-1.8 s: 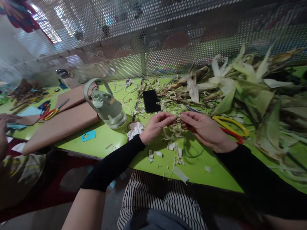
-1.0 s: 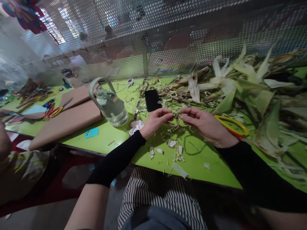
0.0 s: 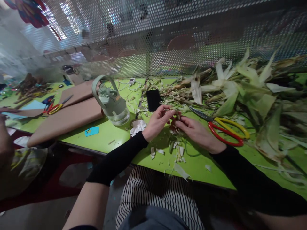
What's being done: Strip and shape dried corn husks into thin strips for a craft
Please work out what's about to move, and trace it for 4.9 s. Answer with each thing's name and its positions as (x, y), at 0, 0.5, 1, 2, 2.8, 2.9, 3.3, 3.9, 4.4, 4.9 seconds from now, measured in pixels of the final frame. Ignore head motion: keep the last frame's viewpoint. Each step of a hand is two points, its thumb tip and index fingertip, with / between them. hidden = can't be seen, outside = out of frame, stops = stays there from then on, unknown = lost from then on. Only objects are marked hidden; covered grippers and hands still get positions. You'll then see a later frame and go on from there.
small thin corn husk strip: (176, 116) (173, 119) (177, 114) (174, 110) (177, 87) hidden hidden hidden hidden hidden
clump of husk scraps: (179, 151) (179, 151) (179, 151) (179, 151) (179, 151) (179, 151) (179, 151) (163, 121) (159, 121) hidden
green string loop: (193, 149) (193, 149) (193, 149) (193, 149) (193, 149) (193, 149) (193, 149) (194, 147) (203, 139) (203, 139)
left hand: (176, 109)/(170, 111) (174, 108)/(168, 112) (183, 117)/(175, 113) (174, 112)/(174, 118) (168, 117)/(169, 119) (166, 117)/(168, 118) (186, 139)/(179, 131) (158, 122)/(164, 123) (161, 124)/(159, 124) (165, 155)/(164, 156)
right hand: (170, 122)/(172, 127) (172, 126)/(174, 130) (180, 113)/(181, 115) (171, 103)/(174, 105) (176, 85)/(175, 87) (179, 84)/(177, 86) (192, 119)/(196, 123) (196, 147)/(201, 150) (218, 132)/(225, 137) (203, 148)/(202, 146)

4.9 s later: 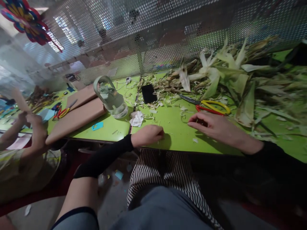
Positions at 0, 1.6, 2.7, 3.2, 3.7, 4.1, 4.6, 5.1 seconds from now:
leafy corn husk bunch: (208, 70) (208, 70) (200, 87) (201, 89) (202, 89) (207, 87) (198, 85) (199, 84)
left hand: (161, 136)/(161, 137) (178, 106)/(179, 106) (191, 87)/(190, 86) unknown
right hand: (187, 122)/(189, 124) (223, 80)/(225, 74) (198, 97)/(193, 94) (201, 96)/(198, 95) (202, 94)/(200, 94) (212, 90)/(209, 90) (221, 85)/(216, 88) (213, 87)/(211, 91)

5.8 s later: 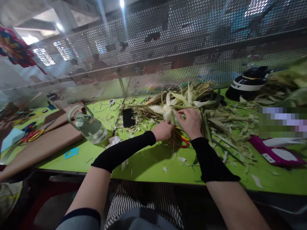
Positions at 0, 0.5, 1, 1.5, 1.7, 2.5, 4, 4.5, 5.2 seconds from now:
leafy corn husk bunch: (168, 111) (170, 111) (176, 115) (174, 113) (171, 110) hidden hidden hidden hidden
pale corn husk leaf: hidden hidden hidden hidden (164, 124) (163, 123) (148, 131) (148, 134) (143, 122)
left hand: (168, 131)/(173, 128) (157, 110)/(156, 111) (170, 115)/(175, 109) (171, 112)/(173, 108) (166, 111)/(166, 108) (159, 120)/(160, 121) (147, 125)/(145, 129) (147, 128)/(148, 131) (142, 122)/(139, 124)
right hand: (175, 114)/(176, 114) (180, 115)/(181, 119) (179, 113)/(180, 119) (175, 118)/(174, 122) (167, 122)/(170, 128) (162, 118)/(167, 118) (146, 120)/(150, 126) (145, 119)/(150, 124) (142, 122)/(148, 127)

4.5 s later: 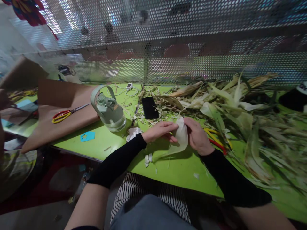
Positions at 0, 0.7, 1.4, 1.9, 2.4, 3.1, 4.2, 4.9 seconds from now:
pale corn husk leaf: (181, 135) (175, 119) (177, 127) (179, 122) (176, 120) stops
left hand: (181, 127)/(181, 131) (173, 118)/(169, 120) (176, 125)/(172, 126) (177, 126)/(172, 127) (174, 126)/(171, 127) (177, 122)/(171, 119) (173, 123)/(163, 124) (172, 125)/(167, 126)
right hand: (182, 117)/(184, 123) (177, 119)/(179, 125) (203, 136)/(212, 135) (176, 123)/(179, 127) (172, 125)/(173, 125) (179, 117)/(177, 122) (175, 123)/(179, 128) (175, 126)/(177, 128)

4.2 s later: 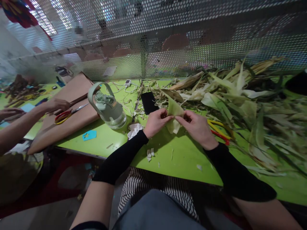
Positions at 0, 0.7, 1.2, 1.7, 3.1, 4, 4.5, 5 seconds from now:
pale corn husk leaf: (174, 115) (176, 116) (178, 117) (176, 117) (174, 115) (201, 106) (180, 113) (175, 119)
left hand: (174, 116)/(164, 119) (173, 119)/(168, 120) (167, 120)/(173, 120) (176, 119)/(168, 122) (174, 117)/(171, 117) (134, 91)/(144, 102) (180, 118)/(175, 118) (176, 118)/(172, 120)
right hand: (176, 117)/(180, 121) (176, 119)/(178, 121) (179, 119)/(179, 120) (177, 119)/(180, 121) (175, 115)/(178, 119) (200, 99)/(196, 110) (179, 113)/(183, 111) (172, 117)/(177, 111)

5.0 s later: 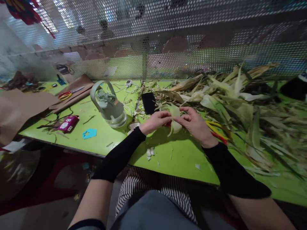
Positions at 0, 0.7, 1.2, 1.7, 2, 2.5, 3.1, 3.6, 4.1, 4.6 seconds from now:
pale corn husk leaf: (175, 119) (175, 119) (172, 116) (173, 116) (173, 115) (174, 116) (180, 115) (181, 113) (177, 116) (175, 116)
left hand: (176, 118)/(172, 120) (177, 116)/(172, 119) (172, 115)/(170, 118) (172, 114)/(169, 114) (171, 115)/(169, 118) (173, 119)/(169, 121) (177, 122)/(181, 128) (178, 123)/(180, 130) (176, 122)/(171, 125) (172, 121)/(169, 123)
right hand: (173, 117)/(177, 112) (172, 117)/(176, 112) (171, 116)/(176, 115) (169, 120)/(172, 124) (168, 120)/(173, 124) (174, 116)/(175, 120) (178, 113)/(180, 115) (179, 112)/(182, 117) (172, 116)/(178, 121) (171, 120)/(175, 123)

